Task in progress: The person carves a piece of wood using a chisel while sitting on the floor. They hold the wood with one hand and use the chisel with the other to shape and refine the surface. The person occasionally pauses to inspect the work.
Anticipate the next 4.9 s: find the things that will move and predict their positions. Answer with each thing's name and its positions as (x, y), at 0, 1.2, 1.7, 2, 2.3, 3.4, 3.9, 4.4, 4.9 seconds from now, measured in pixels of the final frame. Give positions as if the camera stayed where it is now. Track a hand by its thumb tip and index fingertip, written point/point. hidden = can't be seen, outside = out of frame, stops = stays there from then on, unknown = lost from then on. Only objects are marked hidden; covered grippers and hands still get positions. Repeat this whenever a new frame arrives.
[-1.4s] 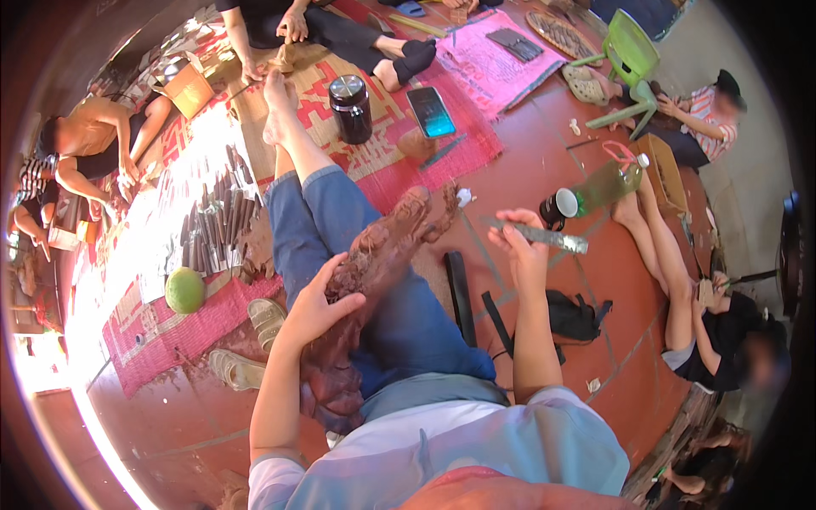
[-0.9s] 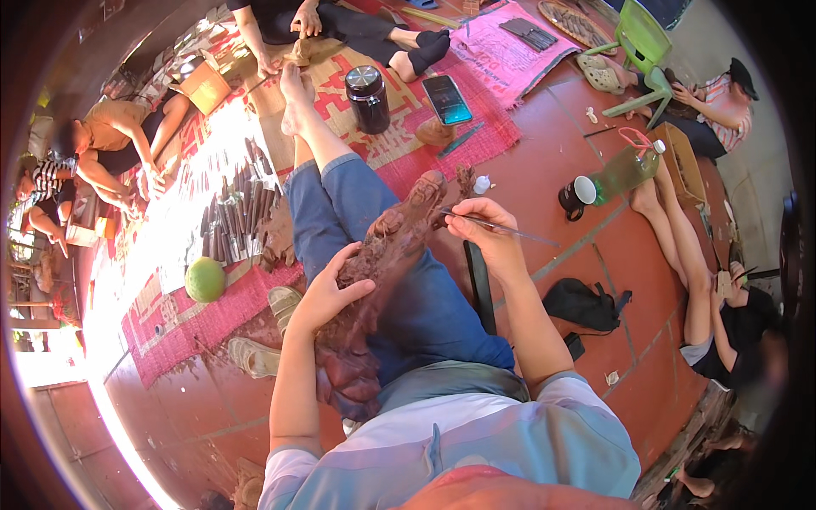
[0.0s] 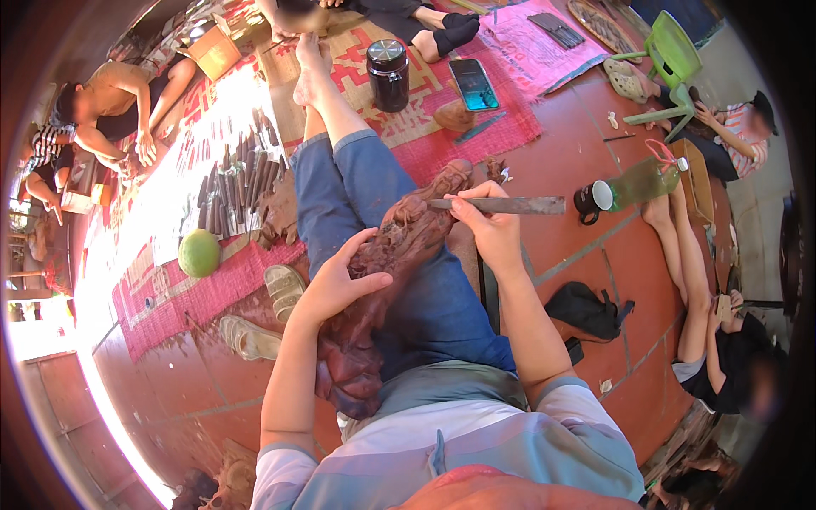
flat metal chisel: (500, 205) (485, 170) (476, 179) (475, 185) (485, 175) (488, 186) (482, 181) (476, 200) (487, 186)
right hand: (452, 204)/(456, 200) (427, 199)/(434, 195) (424, 204)/(432, 200) (425, 199)/(433, 197) (428, 199)/(435, 196) (427, 203)/(434, 201) (423, 202)/(431, 199) (418, 212)/(425, 209) (426, 203)/(435, 200)

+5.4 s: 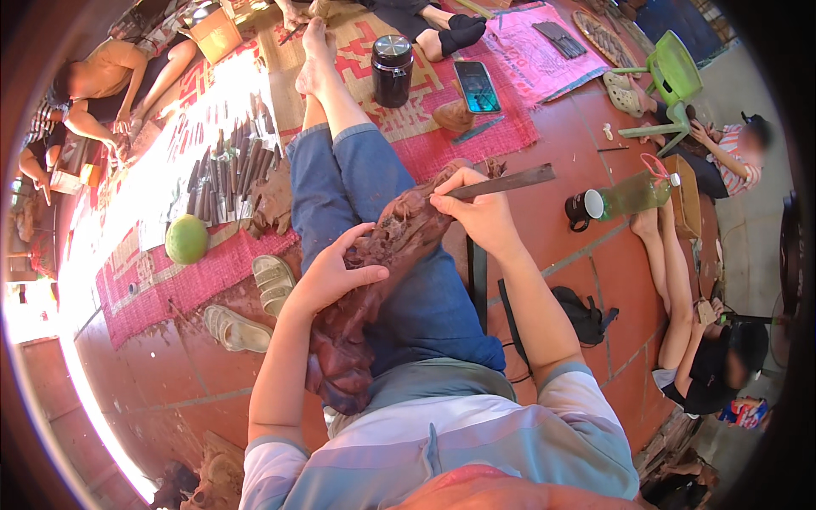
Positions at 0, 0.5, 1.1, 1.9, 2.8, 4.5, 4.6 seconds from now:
flat metal chisel: (493, 186) (487, 172) (494, 149) (475, 157) (470, 152) (482, 165) (475, 166)
right hand: (435, 201)/(443, 197) (433, 195)/(444, 188) (443, 180)/(451, 174) (428, 195)/(434, 189) (426, 190)/(431, 184) (428, 195)/(436, 190) (427, 196)/(434, 190)

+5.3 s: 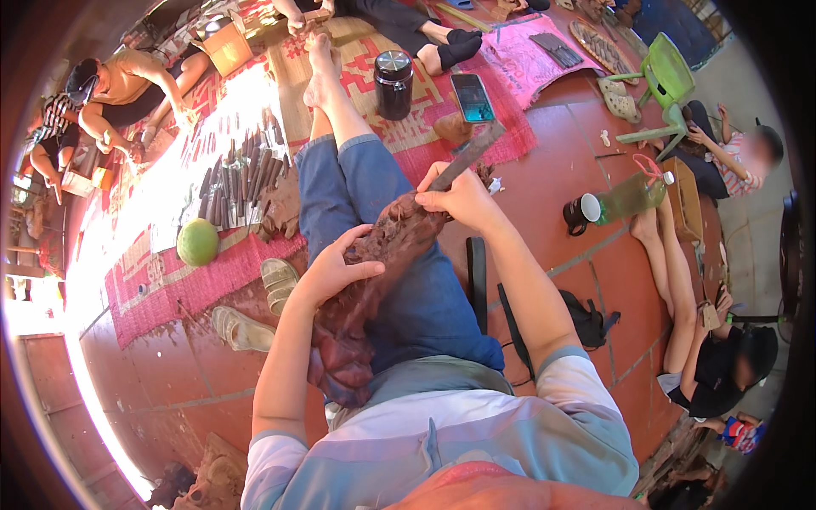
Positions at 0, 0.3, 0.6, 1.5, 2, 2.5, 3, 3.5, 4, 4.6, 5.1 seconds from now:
flat metal chisel: (462, 162) (463, 159) (467, 164) (475, 170) (476, 171) (470, 170) (470, 176) (479, 176) (469, 179) (472, 186) (484, 165)
left hand: (383, 269)/(372, 229) (384, 269)/(374, 230) (385, 269)/(373, 229) (385, 268)/(373, 229) (386, 269)/(374, 229) (386, 269)/(374, 230) (385, 268)/(372, 229) (386, 270)/(374, 230) (386, 269)/(374, 230) (386, 267)/(373, 227) (398, 262)/(386, 219)
right hand: (420, 198)/(425, 191) (421, 197)/(426, 190) (420, 195)/(427, 188) (422, 193)/(428, 188) (425, 188)/(431, 184) (424, 193)/(429, 188) (420, 195)/(427, 191) (421, 195)/(429, 191) (420, 196)/(428, 194) (422, 201)/(424, 198) (432, 184)/(438, 178)

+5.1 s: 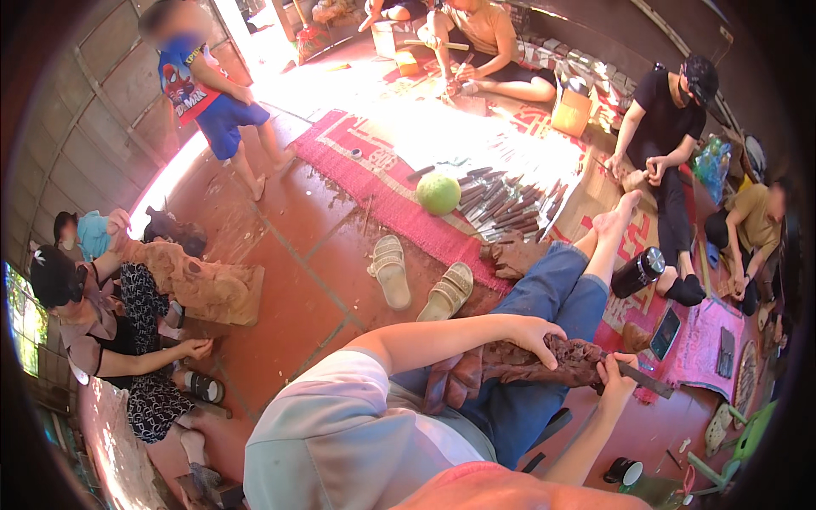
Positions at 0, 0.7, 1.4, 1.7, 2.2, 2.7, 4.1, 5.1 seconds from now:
flat metal chisel: (640, 377) (626, 362) (639, 364) (641, 366) (642, 365) (635, 338) (639, 359) (636, 349)

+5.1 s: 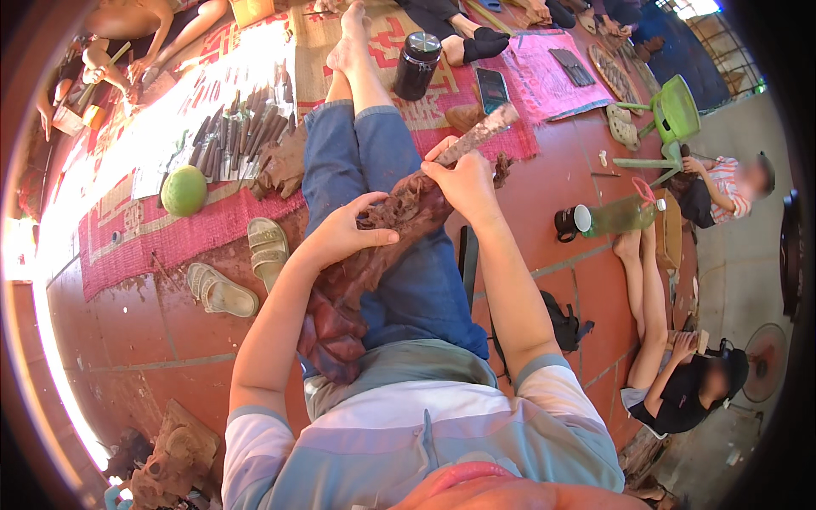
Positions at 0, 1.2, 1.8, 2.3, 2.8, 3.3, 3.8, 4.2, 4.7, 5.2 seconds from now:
reddish-brown wood carving: (381, 238) (376, 242) (369, 223) (390, 237) (391, 236) (378, 268) (384, 269) stops
flat metal chisel: (472, 139) (504, 217) (477, 206) (520, 183) (531, 177) (514, 187) (506, 182) (504, 204) (512, 174) (529, 182)
left hand: (395, 237)/(384, 200) (369, 220)/(373, 208) (350, 208)/(364, 211) (370, 221)/(382, 218) (373, 227)/(379, 226) (348, 244)/(369, 256) (361, 243)/(378, 250) stops
right hand: (430, 164)/(437, 161) (459, 216)/(466, 213) (426, 211)/(434, 208) (473, 181)/(480, 176) (490, 180)/(492, 174) (469, 199)/(471, 194) (462, 203)/(469, 197) (465, 208)/(471, 203) (468, 201)/(472, 194) (475, 198)/(480, 193)

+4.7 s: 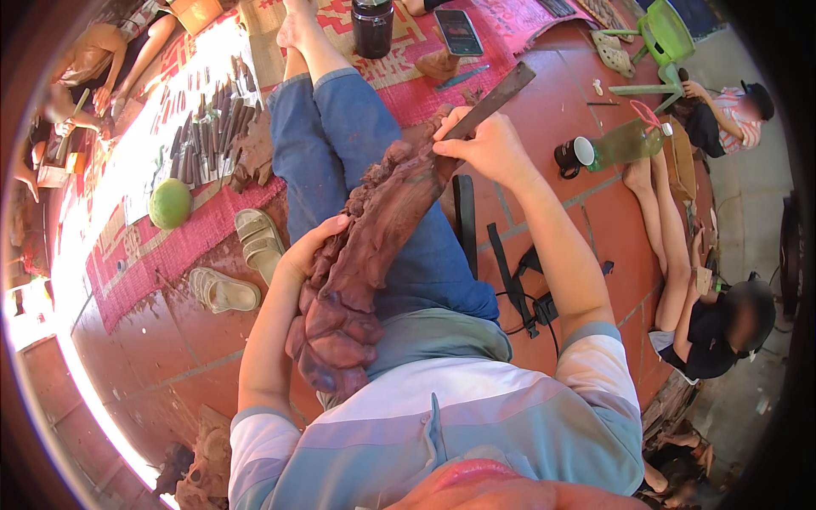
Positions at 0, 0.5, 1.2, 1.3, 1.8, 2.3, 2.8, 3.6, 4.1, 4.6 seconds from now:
flat metal chisel: (485, 108) (505, 114) (506, 108) (491, 124) (490, 118) (504, 111) (486, 120) (481, 97) (472, 96) (499, 107)
right hand: (440, 146)/(444, 138) (446, 142)/(452, 135) (451, 136)/(458, 129) (442, 147)/(449, 138) (444, 146)/(450, 140) (450, 142)/(454, 134) (442, 144)/(447, 137) (443, 137)/(451, 131) (439, 137)/(444, 131) (454, 142)/(459, 133)

